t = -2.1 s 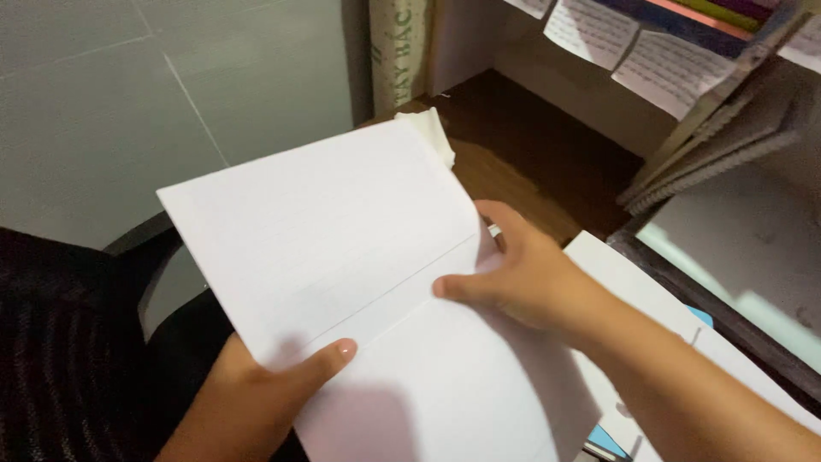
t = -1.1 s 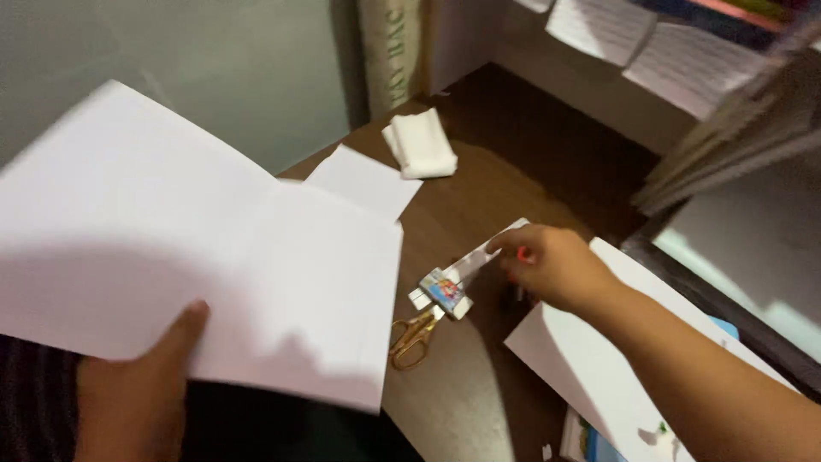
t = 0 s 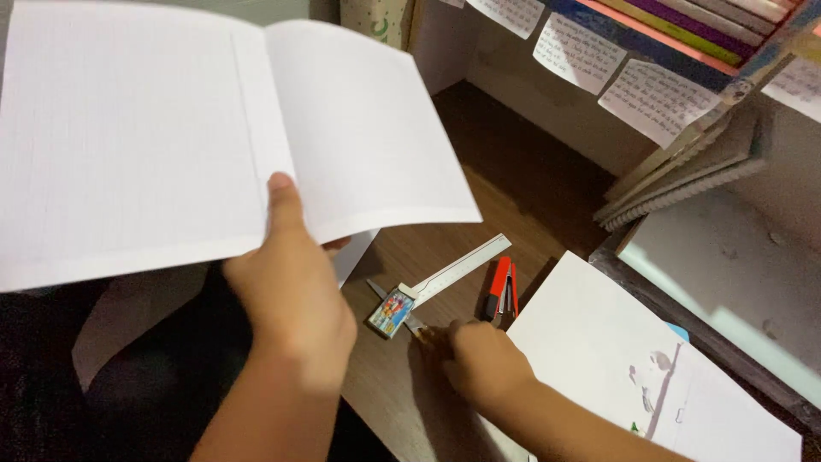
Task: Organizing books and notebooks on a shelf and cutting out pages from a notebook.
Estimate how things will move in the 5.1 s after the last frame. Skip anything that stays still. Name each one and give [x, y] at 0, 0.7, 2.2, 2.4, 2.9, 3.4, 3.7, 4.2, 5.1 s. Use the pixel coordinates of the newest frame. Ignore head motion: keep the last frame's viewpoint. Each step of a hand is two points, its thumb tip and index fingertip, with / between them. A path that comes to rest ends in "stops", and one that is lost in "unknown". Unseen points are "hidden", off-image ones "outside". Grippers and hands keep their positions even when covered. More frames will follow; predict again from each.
white grid notebook double sheet: [250, 141] [469, 83] outside outside outside outside outside outside outside
orange-handled scissors: [421, 331] [653, 295] outside outside outside outside outside outside outside
left hand: [276, 190]/[272, 195] [494, 132]/[472, 144] outside outside outside outside outside outside outside
right hand: [445, 355]/[435, 353] [691, 413]/[681, 419] outside outside outside outside outside outside outside

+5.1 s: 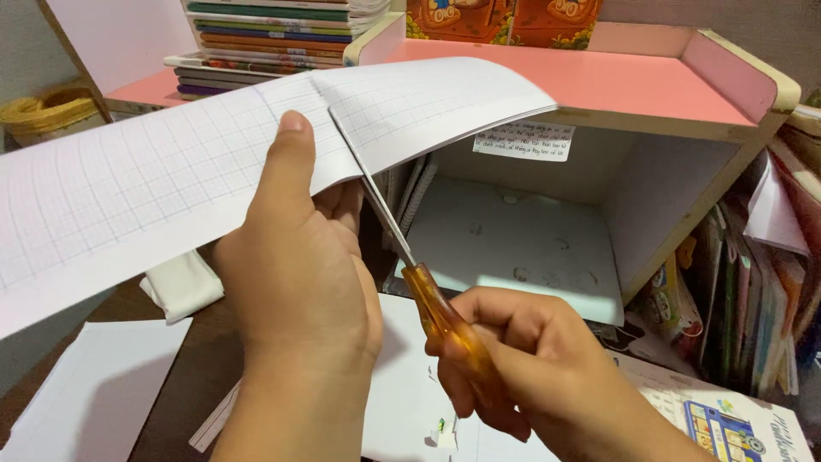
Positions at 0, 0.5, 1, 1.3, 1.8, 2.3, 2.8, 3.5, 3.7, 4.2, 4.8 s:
white grid notebook double sheet: [298, 141] [303, 139] [302, 135] [304, 134] [308, 138] [306, 142] [300, 140] [302, 138] [302, 141] [267, 104] [247, 179]
orange-handled scissors: [417, 272] [421, 254] [414, 250] [413, 251] [418, 253] [410, 241] [400, 245] [407, 239] [411, 231] [410, 232] [547, 208]
left hand: [290, 134]/[281, 119] [292, 138]/[268, 112] [291, 132]/[270, 106] [292, 130]/[271, 103] [297, 135]/[284, 108] [292, 140]/[278, 115] [278, 137]/[277, 109] [281, 136]/[269, 106] [279, 138]/[270, 110] [270, 129]/[279, 84] [219, 193]/[241, 167]
right hand: [455, 330]/[441, 351] [467, 307]/[430, 340] [454, 316]/[438, 338] [450, 317]/[427, 337] [453, 314]/[424, 335] [454, 302]/[424, 326] [438, 307]/[416, 336] [457, 293]/[427, 328] [468, 283]/[429, 318] [476, 295]/[428, 332] [569, 264]/[491, 276]

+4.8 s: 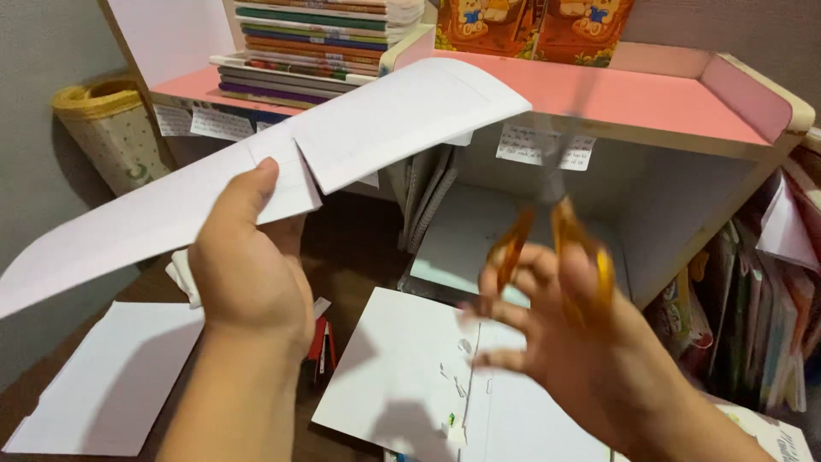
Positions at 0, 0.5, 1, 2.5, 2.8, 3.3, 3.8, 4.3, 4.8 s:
white grid notebook double sheet: [282, 167] [290, 234] [403, 287] [315, 162] [295, 138] [331, 160] [331, 164] [325, 165] [324, 166]
orange-handled scissors: [554, 205] [558, 166] [544, 179] [547, 263] [476, 321] [448, 262] [443, 271] [446, 277] [444, 282]
left hand: [258, 177]/[276, 156] [329, 244]/[348, 213] [175, 413]/[272, 390] [176, 169]/[145, 173] [156, 135]/[123, 138] [176, 151]/[147, 151] [177, 160]/[156, 164] [177, 173]/[164, 178] [184, 182]/[167, 186]
right hand: [573, 256]/[499, 269] [500, 176]/[492, 177] [498, 218]/[495, 215] [551, 330]/[527, 309] [524, 369]/[489, 382] [483, 297]/[445, 340] [462, 312]/[450, 339] [457, 318]/[443, 332] [455, 332]/[447, 339]

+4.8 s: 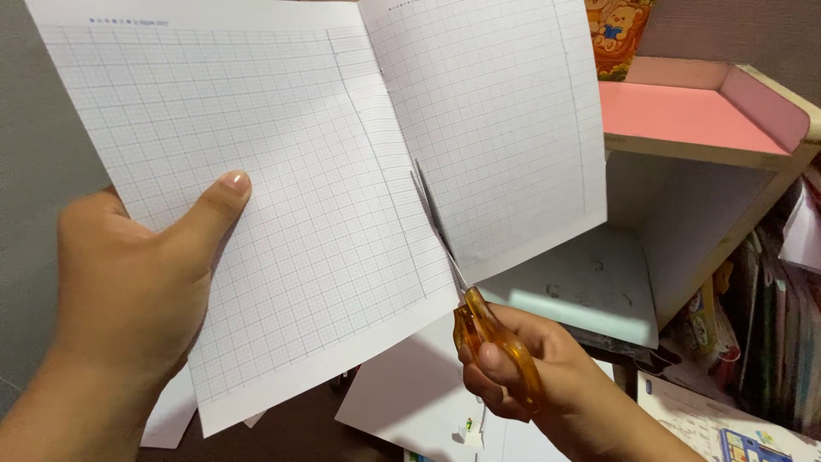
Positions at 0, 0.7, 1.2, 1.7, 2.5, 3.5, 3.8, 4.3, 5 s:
white grid notebook double sheet: [353, 180] [353, 183] [353, 186] [354, 188] [381, 214] [369, 223] [394, 241] [396, 239] [387, 240]
orange-handled scissors: [470, 298] [468, 303] [470, 303] [471, 304] [483, 289] [474, 290] [488, 273] [493, 272] [495, 273]
left hand: [219, 195]/[202, 198] [221, 198]/[203, 198] [227, 201]/[208, 201] [235, 199]/[218, 203] [271, 219]/[264, 218] [266, 221]/[255, 220] [297, 241]/[279, 246] [305, 241]/[297, 233] [303, 246]/[298, 240]
right hand: [481, 350]/[471, 355] [474, 356]/[470, 354] [475, 356]/[486, 358] [475, 359]/[487, 358] [487, 337]/[464, 338] [474, 340]/[466, 345] [502, 314]/[473, 321] [497, 311]/[474, 320] [498, 316]/[480, 318]

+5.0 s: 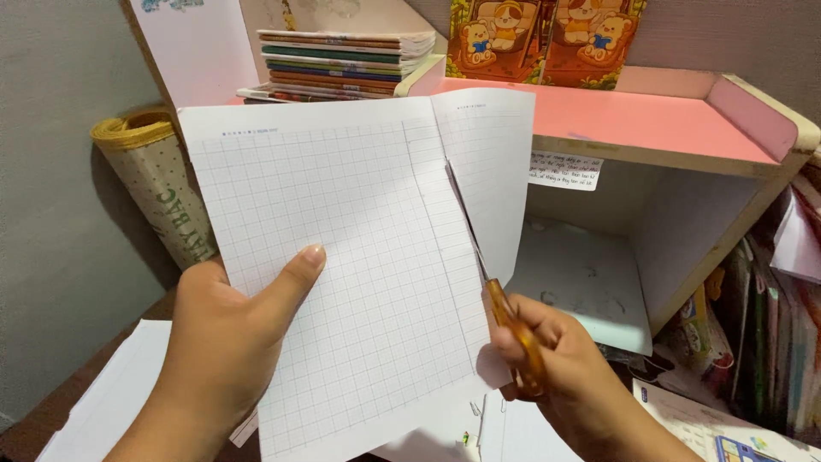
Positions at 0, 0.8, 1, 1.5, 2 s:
white grid notebook double sheet: [385, 257] [409, 275] [410, 273] [404, 282] [411, 288]
orange-handled scissors: [491, 285] [503, 271] stops
left hand: [304, 266]/[299, 260] [324, 280]/[316, 267] [326, 279]/[320, 269] [332, 285]/[322, 287] [332, 296]/[322, 291]
right hand: [496, 327]/[479, 329] [505, 313]/[480, 316] [502, 313]/[488, 321] [510, 308]/[505, 326] [502, 311]/[483, 316]

